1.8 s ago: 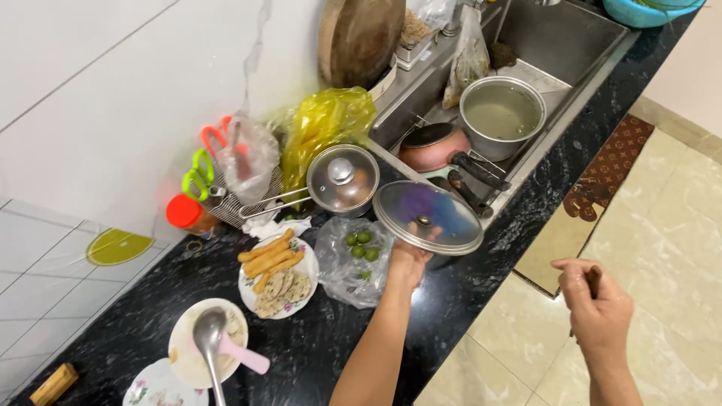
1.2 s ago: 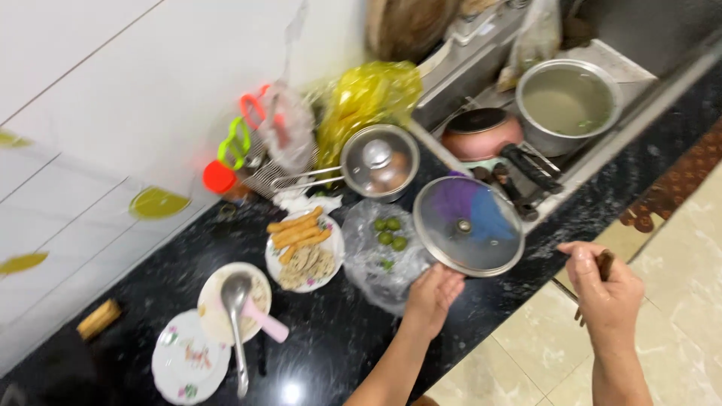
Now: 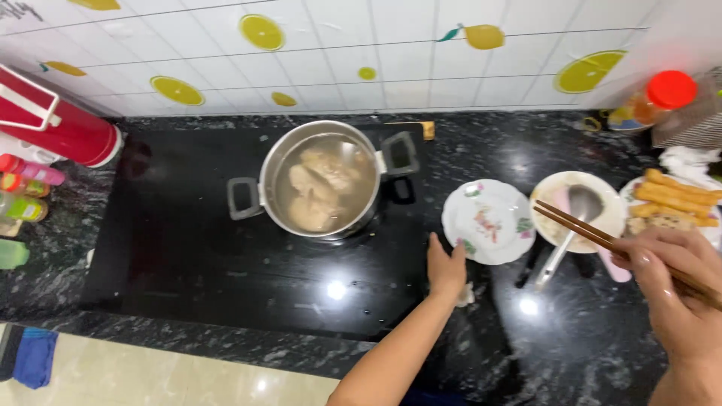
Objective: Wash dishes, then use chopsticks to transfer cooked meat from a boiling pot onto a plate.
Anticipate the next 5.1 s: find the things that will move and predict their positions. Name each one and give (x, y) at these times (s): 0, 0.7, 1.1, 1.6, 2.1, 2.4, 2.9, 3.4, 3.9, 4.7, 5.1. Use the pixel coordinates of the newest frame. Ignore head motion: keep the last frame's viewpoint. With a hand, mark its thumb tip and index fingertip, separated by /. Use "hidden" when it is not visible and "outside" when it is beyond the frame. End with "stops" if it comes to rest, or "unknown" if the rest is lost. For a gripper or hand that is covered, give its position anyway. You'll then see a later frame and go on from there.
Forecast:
white floral plate: (489, 221) (485, 214) (460, 250) (228, 261) (180, 202) (186, 194) (188, 192) (184, 191) stops
brown wooden chopstick: (626, 248) (563, 198) (476, 189) (353, 176) (333, 168) (334, 165) (323, 160) (319, 172) (306, 175) (291, 195) (298, 199)
brown wooden chopstick: (620, 250) (560, 206) (473, 197) (351, 184) hidden hidden hidden (319, 184) (303, 187) (287, 205) (294, 209)
boiled chicken leg piece: (331, 168) (331, 168) (331, 168) (331, 168) (314, 157) (291, 149) (248, 139) (183, 129) stops
left hand: (461, 245)/(433, 234) (464, 230)/(462, 226) (424, 264)/(430, 253) (188, 284)/(208, 273) (146, 224)/(168, 214) (155, 216)/(176, 207) (156, 216)/(176, 208) (152, 217)/(172, 208) stops
right hand: (642, 250)/(627, 248) (591, 209)/(579, 209) unknown

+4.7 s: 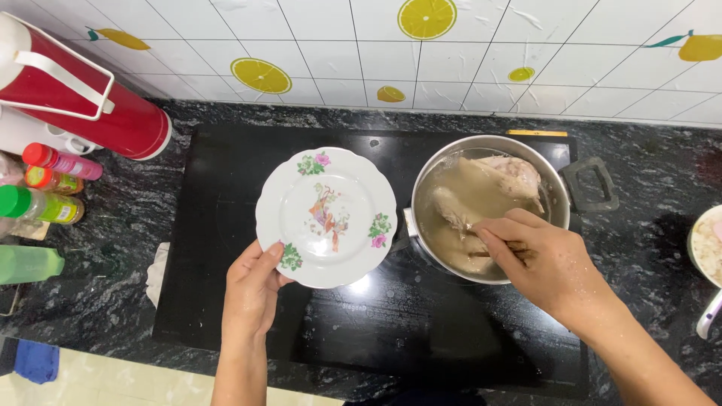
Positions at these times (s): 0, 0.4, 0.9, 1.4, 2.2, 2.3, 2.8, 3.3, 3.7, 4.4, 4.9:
white floral plate: (326, 218) (326, 215) (319, 215) (293, 203) (328, 198) (331, 198) (335, 196) (336, 194) (337, 193) (345, 191) (347, 190)
brown wooden chopstick: (505, 240) (497, 241) (539, 247) (541, 259) (547, 261) (552, 258) (564, 248) (561, 248) (556, 249) (537, 250) (534, 251)
brown wooden chopstick: (499, 253) (491, 253) (538, 261) (536, 270) (532, 268) (536, 265) (548, 255) (544, 255) (540, 256) (524, 257) (521, 257)
large boiled chicken piece with wing: (463, 226) (460, 222) (472, 226) (472, 227) (514, 190) (522, 187) (534, 175) (534, 173) (531, 177) (513, 185) (508, 187)
left hand: (276, 245)/(290, 231) (276, 244)/(291, 231) (271, 243)/(286, 230) (250, 236)/(263, 221) (282, 230)/(297, 218) (284, 229)/(299, 216) (288, 226)/(303, 215) (290, 225)/(306, 214) (292, 223)/(307, 213) (296, 220)/(312, 210) (299, 218)/(313, 208)
right hand: (485, 240)/(479, 226) (477, 240)/(472, 228) (555, 263)/(553, 251) (575, 292)/(594, 298) (559, 303)/(556, 299) (564, 302)/(559, 297) (573, 292)/(564, 289) (564, 291)/(556, 288) (557, 293)/(546, 292) (542, 293)/(532, 294) (539, 292)/(529, 295)

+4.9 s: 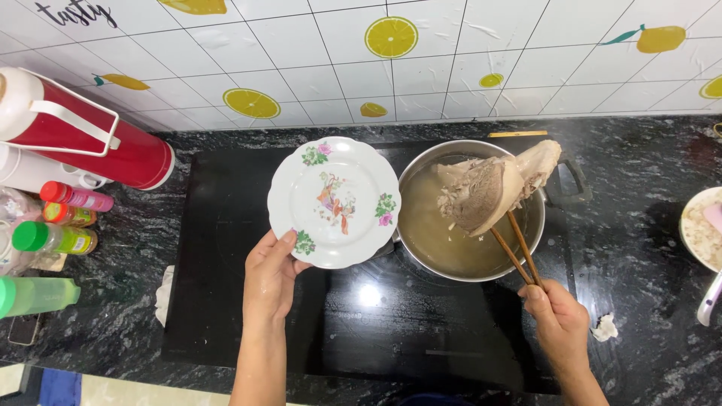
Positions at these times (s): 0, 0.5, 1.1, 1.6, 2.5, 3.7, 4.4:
white floral plate: (334, 202) (345, 190) (366, 193) (366, 197) (371, 180) (331, 181) (411, 112)
brown wooden chopstick: (525, 249) (524, 245) (528, 227) (523, 228) (550, 199) (309, 166) (438, 78)
brown wooden chopstick: (512, 256) (512, 251) (516, 233) (510, 236) (536, 212) (313, 180) (443, 102)
large boiled chicken piece with wing: (496, 188) (494, 186) (496, 162) (494, 166) (497, 132) (289, 179) (394, 96)
left hand: (290, 230)/(304, 220) (300, 217)/(315, 206) (319, 216)/(333, 203) (320, 220)/(333, 207) (326, 205)/(337, 192) (306, 205)/(314, 200) (370, 140)/(377, 130)
right hand: (532, 290)/(524, 293) (531, 286)/(523, 290) (541, 272)/(534, 276) (534, 272)/(528, 276) (577, 252)/(572, 253) (348, 173)/(350, 172) (522, 85)/(530, 85)

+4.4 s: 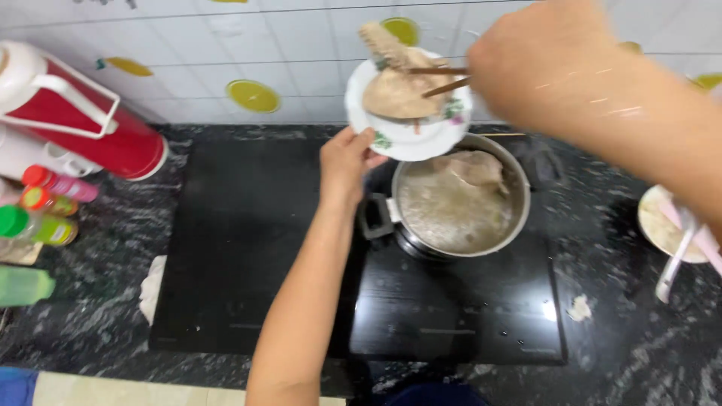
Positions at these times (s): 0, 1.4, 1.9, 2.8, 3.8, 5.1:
white floral plate: (408, 106) (579, 211) (571, 208) (620, 205) stops
brown wooden chopstick: (440, 71) (639, 201) (634, 194) (651, 194) (661, 191) (669, 198)
brown wooden chopstick: (447, 88) (645, 211) (635, 208) (605, 294) (598, 277) (675, 332)
large boiled chicken piece with wing: (400, 85) (630, 197) (633, 193) (641, 187) (660, 189) (658, 196)
left hand: (370, 129)/(376, 121) (549, 221)/(555, 219) (539, 214)/(521, 206) (623, 201)/(617, 196) (569, 303)/(569, 295) (643, 340)/(641, 337)
right hand: (511, 80)/(517, 82) (681, 219)/(678, 224) (664, 214)/(658, 212) (657, 189)/(644, 187) (673, 182)/(663, 182) (691, 186)/(682, 185)

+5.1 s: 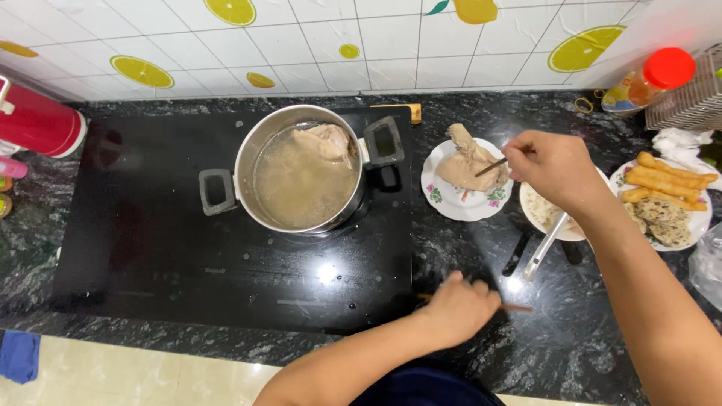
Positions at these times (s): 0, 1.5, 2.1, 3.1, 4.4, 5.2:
brown wooden chopstick: (496, 165) (523, 184) (505, 184) (532, 172) (320, 167) (312, 157)
brown wooden chopstick: (474, 302) (453, 215) (454, 209) (365, 195) (158, 120) (184, 133)
large boiled chicken piece with wing: (469, 164) (460, 175) (461, 172) (459, 154) stops
boiled chicken leg piece: (325, 142) (325, 142) (325, 142) (325, 142) (306, 147) (314, 148)
left hand: (482, 310)/(483, 307) (460, 234)/(460, 225) (461, 232)/(461, 224) (389, 226)/(392, 214) (224, 122)/(235, 122) (246, 140)/(255, 140)
right hand: (510, 151)/(512, 151) (567, 185)/(552, 186) (534, 188)/(520, 186) (608, 183)/(582, 188) (331, 170)/(339, 167) (326, 148)/(330, 151)

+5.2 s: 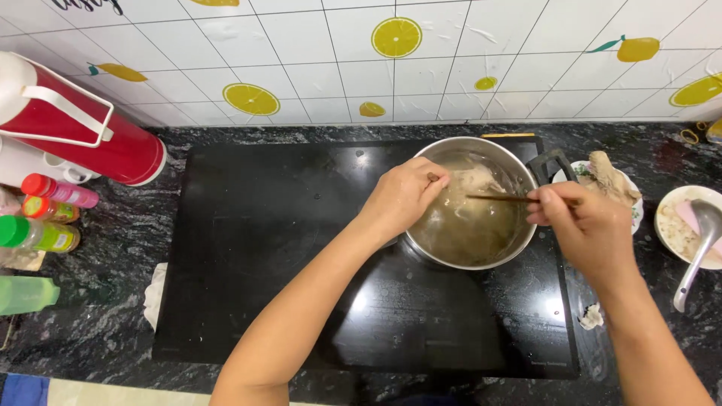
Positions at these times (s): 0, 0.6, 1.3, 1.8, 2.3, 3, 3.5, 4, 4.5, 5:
brown wooden chopstick: (513, 200) (493, 195) (509, 207) (532, 235) (528, 229) (528, 237) (526, 234) (518, 236) (516, 234) (503, 231)
brown wooden chopstick: (434, 177) (446, 178) (417, 172) (420, 188) (417, 190) (417, 201) (426, 203) (430, 203) stops
left hand: (445, 180)/(444, 179) (458, 180)/(456, 179) (434, 171)/(435, 168) (425, 188)/(427, 185) (419, 193)/(423, 185) (425, 205)/(429, 192) (434, 207)/(437, 197) (436, 209)/(440, 197) (440, 209)/(444, 200) (446, 206)/(452, 195)
right hand: (545, 192)/(536, 194) (496, 194)/(499, 192) (533, 215)/(529, 208) (550, 254)/(555, 243) (562, 259)/(558, 246) (565, 266)/(542, 246) (566, 269)/(536, 246) (558, 269)/(529, 247) (556, 270)/(527, 248) (532, 273)/(512, 250)

